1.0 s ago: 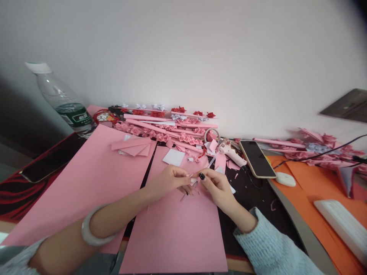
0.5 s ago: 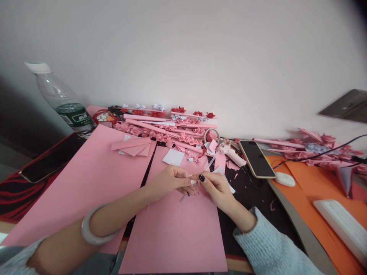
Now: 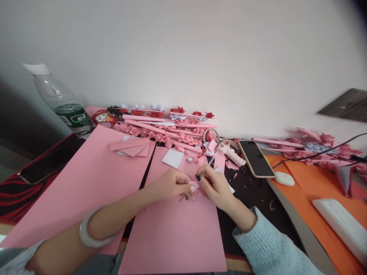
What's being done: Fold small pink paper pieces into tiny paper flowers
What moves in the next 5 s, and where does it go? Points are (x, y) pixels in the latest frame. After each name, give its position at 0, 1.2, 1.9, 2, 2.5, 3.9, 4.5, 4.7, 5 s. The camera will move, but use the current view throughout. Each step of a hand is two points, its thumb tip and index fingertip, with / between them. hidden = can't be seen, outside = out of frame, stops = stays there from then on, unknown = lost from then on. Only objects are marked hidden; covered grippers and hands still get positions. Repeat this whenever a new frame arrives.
small folded pink paper piece: (194, 185) (192, 174) (192, 173) (192, 173) (192, 174) (193, 172) (191, 176) stops
left hand: (196, 188)/(196, 193) (188, 175)/(194, 172) (193, 171)/(197, 177) (192, 169)/(196, 176) (190, 172)/(192, 179) (186, 172)/(192, 176) (188, 177)/(188, 181) (189, 178)/(191, 183) (190, 176)/(186, 181)
right hand: (198, 178)/(197, 181) (199, 178)/(199, 174) (198, 173)/(198, 173) (198, 173)/(198, 173) (197, 173)/(198, 173) (198, 171)/(199, 171) (194, 175)/(196, 178) (193, 177)/(197, 180) (196, 174)/(195, 182)

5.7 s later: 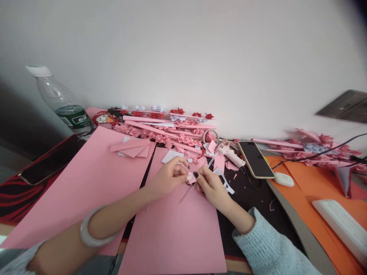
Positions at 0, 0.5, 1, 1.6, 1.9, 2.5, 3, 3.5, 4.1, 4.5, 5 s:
left hand: (191, 176)/(188, 169) (194, 187)/(193, 173) (193, 189)/(194, 175) (193, 182)/(190, 175) (193, 182)/(190, 179) (194, 179)/(194, 181) (191, 172)/(193, 178) (191, 173)/(193, 175) (197, 183)/(195, 186) (195, 181)/(194, 187) (192, 179)/(193, 184)
right hand: (196, 175)/(200, 183) (195, 179)/(201, 189) (194, 181)/(199, 192) (197, 176)/(195, 175) (196, 177)/(193, 176) (197, 175)/(193, 175) (196, 179)/(191, 174) (195, 180)/(191, 174) (195, 178)/(198, 186) (200, 174)/(194, 176) (197, 178)/(188, 173)

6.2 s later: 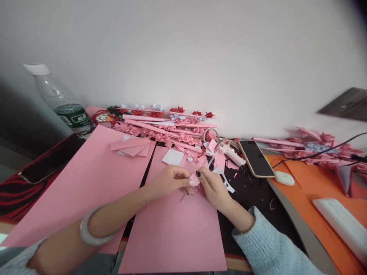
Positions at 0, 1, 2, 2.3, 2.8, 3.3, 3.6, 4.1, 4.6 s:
small folded pink paper piece: (194, 180) (190, 171) (192, 173) (192, 182) (195, 180) (192, 184) (193, 178) stops
left hand: (196, 182)/(194, 185) (192, 171)/(190, 175) (194, 175)/(193, 177) (196, 184)/(192, 187) (195, 182)/(187, 189) (190, 190)/(188, 190) (193, 179)/(191, 180) (193, 173)/(194, 180) (192, 172)/(195, 179)
right hand: (199, 173)/(200, 182) (204, 168)/(192, 168) (205, 171)/(194, 172) (195, 178)/(199, 187) (206, 169)/(208, 178) (194, 183)/(201, 188) (200, 174)/(200, 182) (199, 173)/(199, 176) (200, 174)/(192, 170)

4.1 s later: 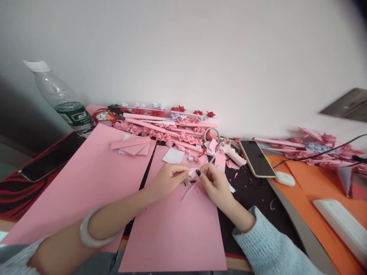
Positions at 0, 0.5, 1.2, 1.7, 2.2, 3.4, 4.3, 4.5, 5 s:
small folded pink paper piece: (193, 173) (193, 175) (189, 172) (193, 178) (194, 181) (193, 183) (193, 182) (193, 182) (193, 186)
left hand: (194, 172)/(195, 179) (193, 172)/(196, 178) (191, 169)/(195, 173) (196, 178)/(195, 184) (198, 183)/(195, 188) (197, 186)/(193, 192) (196, 184)/(192, 191) (197, 186)/(192, 192) (199, 191)/(194, 198)
right hand: (200, 173)/(200, 176) (201, 174)/(193, 170) (195, 181)/(189, 169) (199, 175)/(197, 176) (199, 173)/(194, 173) (195, 178)/(191, 178) (202, 178)/(192, 184) (203, 177)/(193, 185) (195, 181)/(199, 191)

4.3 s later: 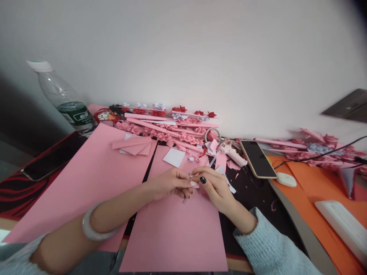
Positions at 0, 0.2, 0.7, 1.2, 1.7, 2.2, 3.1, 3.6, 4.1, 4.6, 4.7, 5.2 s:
small folded pink paper piece: (194, 183) (194, 183) (194, 186) (195, 182) (194, 181) (193, 177) (194, 181) (193, 178) stops
left hand: (197, 184)/(193, 191) (198, 186)/(193, 193) (200, 191)/(195, 198) (200, 185)/(195, 194) (197, 180)/(194, 189) (196, 176)/(194, 185) (197, 182)/(194, 190) (192, 178)/(193, 182) (190, 175)/(193, 178) (191, 173)/(195, 174) (192, 173)/(195, 174) (193, 176)/(193, 173)
right hand: (203, 178)/(194, 184) (204, 177)/(194, 185) (196, 181)/(200, 191) (197, 175)/(203, 186) (195, 176)/(196, 181) (202, 174)/(192, 176) (199, 178)/(200, 185) (199, 175)/(200, 181) (199, 176)/(195, 177) (201, 174)/(197, 175) (200, 174)/(196, 175) (200, 174)/(193, 174)

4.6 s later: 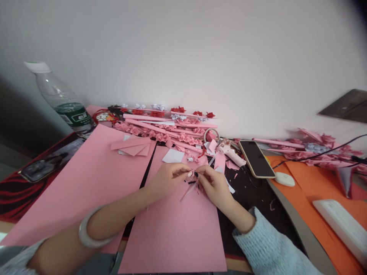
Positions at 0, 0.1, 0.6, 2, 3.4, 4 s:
small folded pink paper piece: (192, 174) (192, 174) (192, 176) (192, 183) stops
left hand: (189, 173)/(194, 174) (190, 174)/(194, 174) (192, 176)/(192, 173) (193, 183)/(189, 186) (191, 188)/(189, 188) (192, 187)/(190, 187)
right hand: (199, 175)/(196, 176) (199, 175)/(195, 176) (199, 175)/(192, 174) (196, 178)/(202, 188) (197, 182)/(200, 190) (198, 182)/(201, 190)

